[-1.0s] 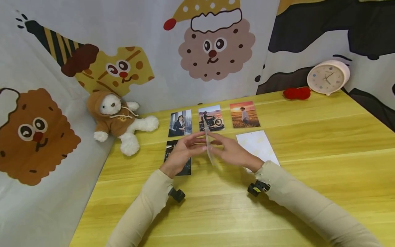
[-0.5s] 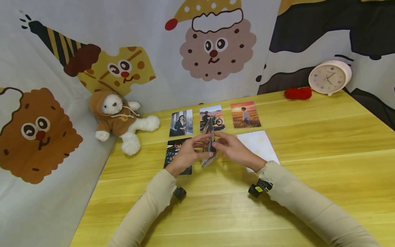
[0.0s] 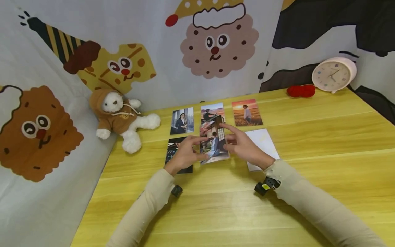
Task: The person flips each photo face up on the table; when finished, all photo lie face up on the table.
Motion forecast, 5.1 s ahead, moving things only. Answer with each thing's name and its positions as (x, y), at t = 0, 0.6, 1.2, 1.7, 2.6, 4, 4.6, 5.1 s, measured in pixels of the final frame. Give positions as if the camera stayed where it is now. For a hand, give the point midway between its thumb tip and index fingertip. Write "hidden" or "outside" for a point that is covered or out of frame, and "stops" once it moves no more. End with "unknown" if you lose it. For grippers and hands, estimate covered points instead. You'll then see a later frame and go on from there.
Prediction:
photo of a person in a Japanese garden room: (214, 140) (215, 145) (216, 153) stops
photo of a person in a green forest: (259, 148) (259, 148) (259, 148) (259, 148) (259, 148) (260, 146) (258, 140) (255, 139)
left hand: (211, 148) (205, 150) (207, 157) (206, 158) (217, 144) (263, 157) (264, 141) (261, 135)
right hand: (222, 134) (224, 142) (223, 150) (221, 152) (238, 142) (282, 130) (268, 132) (260, 134)

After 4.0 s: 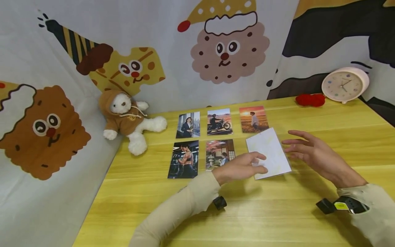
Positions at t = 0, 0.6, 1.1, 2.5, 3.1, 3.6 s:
photo of a person in a green forest: (268, 154) (266, 147) (264, 147) (256, 147) (260, 147) (265, 155)
left hand: (271, 165) (273, 149) (270, 143) (249, 141) (246, 146) (255, 157)
right hand: (291, 138) (278, 140) (270, 142) (257, 148) (271, 146) (275, 155)

